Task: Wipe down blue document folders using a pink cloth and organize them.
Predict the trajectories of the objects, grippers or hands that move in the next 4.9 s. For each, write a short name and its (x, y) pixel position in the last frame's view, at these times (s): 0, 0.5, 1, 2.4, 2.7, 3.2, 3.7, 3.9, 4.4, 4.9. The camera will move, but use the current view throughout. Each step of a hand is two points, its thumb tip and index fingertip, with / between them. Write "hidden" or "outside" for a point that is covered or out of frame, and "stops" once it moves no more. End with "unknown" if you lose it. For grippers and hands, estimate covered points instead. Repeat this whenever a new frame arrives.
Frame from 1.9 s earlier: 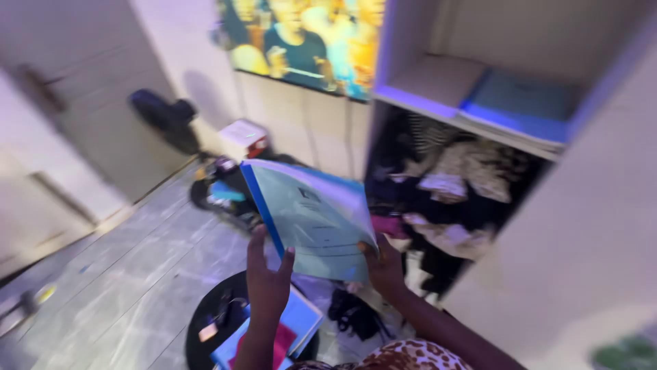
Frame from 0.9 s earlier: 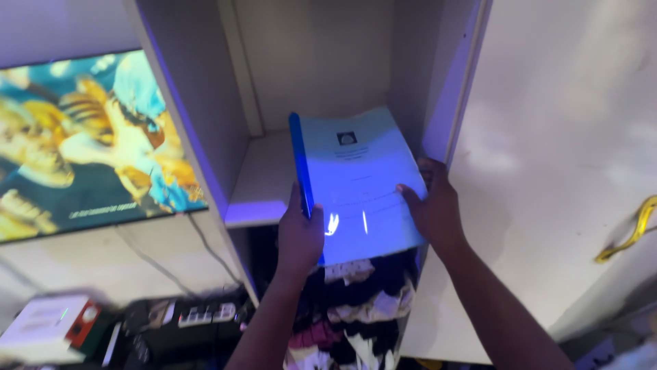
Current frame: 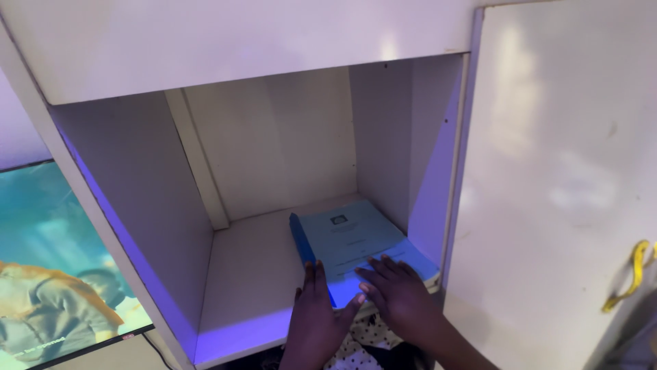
light blue document folder with square logo: (357, 249) (360, 248) (370, 247) hidden hidden hidden hidden hidden hidden hidden
left hand: (360, 297)/(315, 262) (360, 301)/(315, 258) (364, 319)/(303, 277) outside outside outside outside outside unknown
right hand: (368, 290)/(362, 271) (367, 294)/(365, 266) (398, 317)/(395, 300) outside outside outside outside outside unknown

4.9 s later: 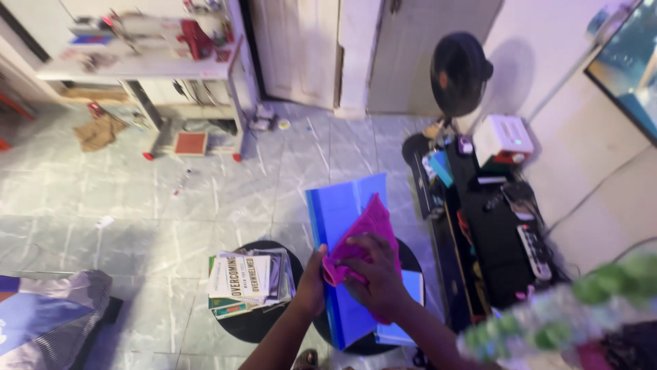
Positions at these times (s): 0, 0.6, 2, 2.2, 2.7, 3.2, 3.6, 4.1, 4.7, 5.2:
blue document folder with crest: (352, 257) (334, 266) (336, 251) (332, 233) (309, 209) (325, 207) (318, 204) (329, 235) (307, 247) (308, 266)
pink cloth: (368, 238) (338, 260) (343, 244) (341, 267) (345, 289) (349, 272) (356, 300) (341, 266) (305, 277) (346, 265)
left hand: (320, 247)/(342, 257) (289, 245)/(325, 237) (274, 217)/(315, 198) (271, 208)/(299, 202) (270, 205)/(293, 194) (292, 209)/(306, 190) (283, 199)/(300, 177) (302, 238)/(311, 211) (282, 256)/(287, 227) (290, 278)/(299, 247)
right hand: (343, 279)/(341, 258) (295, 228)/(287, 209) (296, 196)/(292, 170) (291, 234)/(286, 207) (301, 331)/(298, 307) (317, 269)/(303, 252) (346, 313)/(328, 310) (321, 223)/(315, 201) (274, 236)/(259, 211) (323, 185)/(325, 173)

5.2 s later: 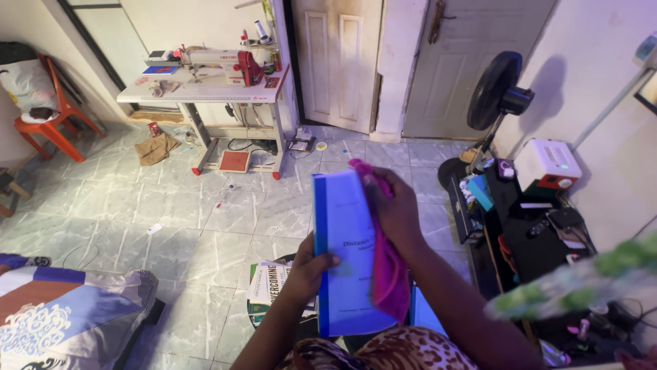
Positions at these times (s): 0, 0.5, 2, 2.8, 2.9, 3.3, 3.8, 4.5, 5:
blue document folder with crest: (349, 255) (362, 236) (385, 236) (373, 239) (368, 248) (357, 242) (356, 193) (390, 198) (405, 175)
pink cloth: (386, 252) (396, 252) (396, 278) (396, 275) (398, 280) (391, 284) (374, 272) (411, 292) (407, 299)
left hand: (335, 263)/(342, 237) (342, 249)/(350, 221) (340, 217)/(367, 208) (355, 249)/(353, 216) (356, 255)/(355, 221) (345, 245)/(349, 218) (336, 207)/(337, 184) (376, 202)/(381, 180) (380, 178)/(379, 154)
right hand: (367, 180)/(368, 171) (388, 187)/(391, 175) (377, 239)/(370, 213) (402, 222)/(407, 209) (408, 209)/(411, 199) (394, 223)/(394, 217) (352, 280)/(345, 263) (426, 235)/(424, 232) (392, 293)/(386, 276)

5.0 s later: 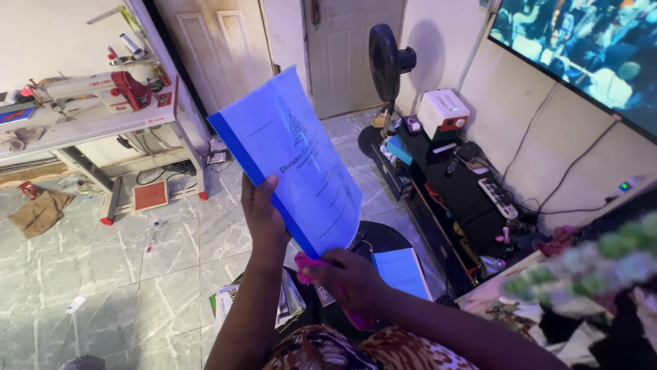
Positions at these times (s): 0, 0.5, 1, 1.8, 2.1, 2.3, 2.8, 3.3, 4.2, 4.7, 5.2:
blue document folder with crest: (296, 170) (287, 185) (253, 209) (258, 212) (263, 204) (270, 204) (326, 227) (325, 228) (298, 236) (289, 246) (280, 239)
pink cloth: (334, 285) (349, 260) (328, 269) (307, 285) (305, 283) (310, 281) (329, 249) (322, 252) (307, 278) (294, 269) (281, 273)
left hand: (271, 180)/(266, 156) (261, 198)/(262, 168) (227, 213)/(225, 181) (222, 200)/(227, 179) (229, 192)/(238, 178) (245, 196)/(254, 183) (305, 207)/(314, 193) (308, 218)/(308, 194) (239, 228)/(272, 209) (243, 239)/(265, 220) (229, 235)/(255, 219)
right hand: (318, 284)/(308, 271) (343, 212)/(343, 205) (316, 244)/(316, 230) (303, 309)/(281, 283) (298, 300)/(280, 277) (297, 307)/(282, 276) (308, 193)/(308, 177) (302, 212)/(295, 193) (276, 250)/(265, 233) (253, 224)/(245, 207) (246, 233)/(237, 217)

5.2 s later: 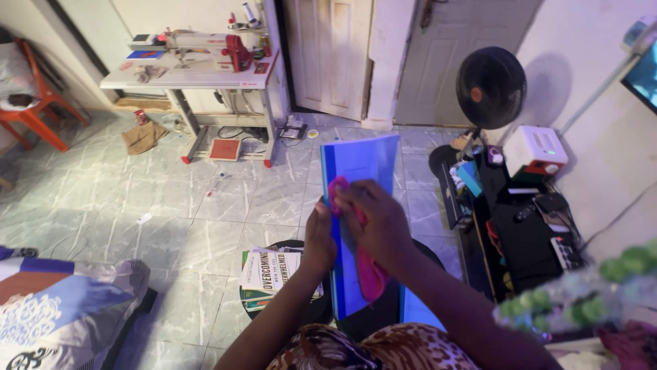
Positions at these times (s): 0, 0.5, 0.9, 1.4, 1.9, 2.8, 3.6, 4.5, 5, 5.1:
blue document folder with crest: (359, 224) (374, 222) (399, 234) (413, 244) (400, 245) (374, 270) (371, 211) (390, 185) (409, 196) (409, 191)
pink cloth: (364, 257) (374, 267) (399, 262) (409, 261) (444, 260) (420, 273) (383, 276) (387, 276) (432, 259) (439, 258)
left hand: (317, 206)/(340, 197) (339, 192)/(358, 199) (384, 213)/(389, 203) (387, 233)/(393, 210) (385, 243)/(391, 224) (366, 280)/(375, 250) (349, 217)/(344, 199) (357, 193)/(354, 172) (367, 207)/(368, 190) (366, 209)/(366, 191)
right hand: (340, 208)/(337, 191) (355, 228)/(355, 209) (392, 207)/(394, 190) (388, 220)/(391, 203) (452, 200)/(458, 191) (406, 199)/(403, 193) (370, 250)/(371, 238) (377, 267)/(378, 255) (440, 222)/(445, 216) (456, 216)/(465, 211)

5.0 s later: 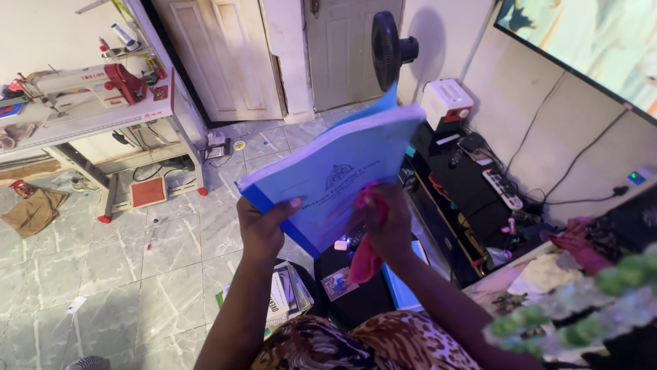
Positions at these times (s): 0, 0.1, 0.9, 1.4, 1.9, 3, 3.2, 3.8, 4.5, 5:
blue document folder with crest: (331, 185) (329, 180) (287, 172) (272, 194) (247, 182) (311, 227) (320, 226) (323, 242) (322, 271) (318, 277)
pink cloth: (368, 236) (374, 233) (344, 265) (347, 241) (316, 283) (394, 274) (404, 273) (401, 205) (324, 269) (312, 284)
left hand: (295, 205)/(291, 189) (294, 207)/(289, 191) (250, 205)/(235, 186) (244, 229)/(230, 210) (230, 215)/(210, 205) (245, 211)/(266, 203) (262, 210)/(279, 202) (291, 220)/(302, 211) (298, 240)/(304, 224) (278, 243)/(293, 231)
right hand: (366, 201)/(369, 194) (379, 192)/(385, 185) (324, 249)/(320, 238) (342, 200)/(340, 188) (295, 266)/(292, 250) (356, 227)/(351, 215) (368, 221)/(362, 204) (413, 165)/(414, 156) (307, 231)/(299, 211) (291, 247)/(283, 229)

